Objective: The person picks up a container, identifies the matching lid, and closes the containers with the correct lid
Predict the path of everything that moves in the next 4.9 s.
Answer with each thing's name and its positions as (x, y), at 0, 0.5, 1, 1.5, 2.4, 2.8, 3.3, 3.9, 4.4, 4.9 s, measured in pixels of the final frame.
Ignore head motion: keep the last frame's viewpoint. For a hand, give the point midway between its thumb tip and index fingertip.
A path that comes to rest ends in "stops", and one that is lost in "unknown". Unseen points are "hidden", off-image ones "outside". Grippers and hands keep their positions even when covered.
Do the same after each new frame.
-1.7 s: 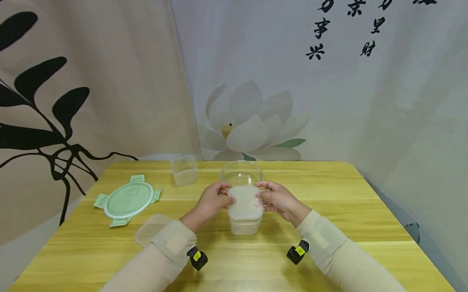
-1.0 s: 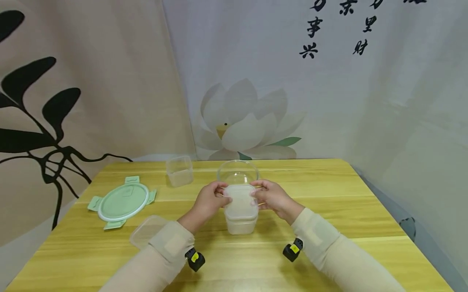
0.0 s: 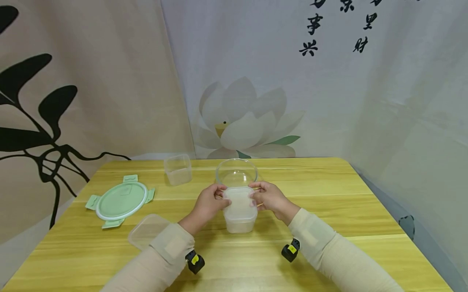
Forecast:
left hand: (225, 196) (225, 198) (225, 197) (225, 197) (225, 200) (225, 200) (223, 199) (223, 200) (224, 205) (224, 205)
right hand: (245, 191) (245, 192) (245, 192) (246, 192) (245, 194) (245, 194) (246, 197) (246, 198) (250, 200) (249, 205)

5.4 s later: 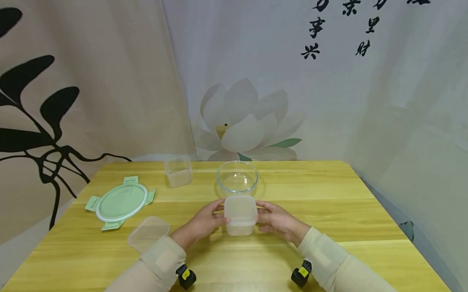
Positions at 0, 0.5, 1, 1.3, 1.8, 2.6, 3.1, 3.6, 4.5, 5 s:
translucent square plastic lid: (241, 208) (240, 209) (240, 209) (240, 209) (241, 209) (243, 210) (245, 209) (250, 206) (263, 195) (272, 190)
translucent square plastic container: (241, 222) (240, 223) (240, 223) (240, 223) (241, 223) (243, 224) (245, 223) (250, 220) (263, 208) (271, 203)
left hand: (224, 209) (224, 209) (223, 209) (224, 210) (225, 215) (225, 218) (228, 218) (232, 213) (246, 202) (254, 196)
right hand: (249, 209) (249, 209) (249, 209) (250, 211) (252, 215) (252, 218) (254, 218) (259, 215) (272, 203) (280, 198)

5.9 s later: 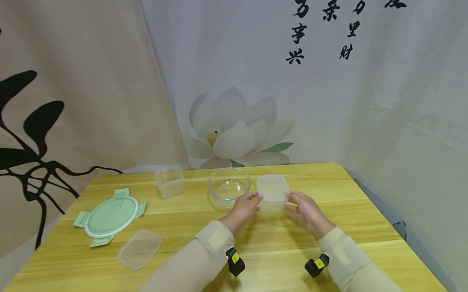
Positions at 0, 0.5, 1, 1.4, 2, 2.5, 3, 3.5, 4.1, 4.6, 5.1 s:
translucent square plastic lid: (273, 187) (278, 181) (283, 175) (285, 173) (286, 173) (286, 173) (287, 175) stops
translucent square plastic container: (273, 200) (279, 192) (284, 185) (288, 181) (288, 181) (288, 182) (289, 184) (290, 184) (290, 184) (290, 184) (286, 190)
left hand: (256, 193) (261, 187) (265, 181) (269, 178) (271, 179) (272, 181) stops
right hand: (282, 194) (288, 187) (291, 182) (292, 179) (294, 179) (294, 179) (296, 182) (297, 182) (298, 183) (298, 182) (302, 179)

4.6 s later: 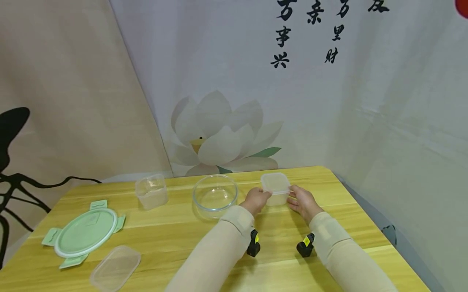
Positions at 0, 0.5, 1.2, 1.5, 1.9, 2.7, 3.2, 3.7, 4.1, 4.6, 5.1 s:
left hand: (263, 192) (261, 191) (255, 195) (245, 196) (232, 198) (195, 197) (184, 196) (182, 194) (187, 193) stops
right hand: (286, 187) (290, 185) (294, 184) (295, 185) (293, 184) (275, 186) (260, 187) (249, 185) (243, 185) (241, 185) (239, 187)

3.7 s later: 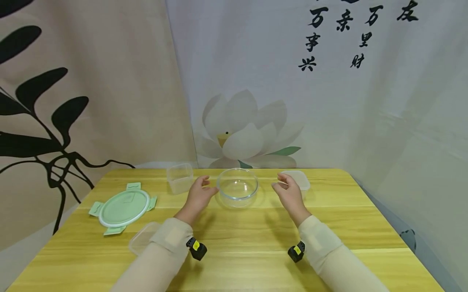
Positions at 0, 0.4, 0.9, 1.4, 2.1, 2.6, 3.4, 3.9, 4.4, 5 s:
right hand: (271, 178) (265, 178) (263, 178) (261, 180) (257, 185) (255, 185) (253, 185) (250, 184) (251, 185) (255, 186)

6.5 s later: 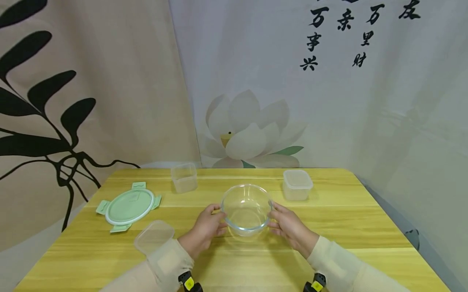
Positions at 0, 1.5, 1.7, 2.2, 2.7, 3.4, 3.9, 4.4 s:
round clear glass bowl: (246, 209) (245, 217) stops
right hand: (266, 208) (263, 215) stops

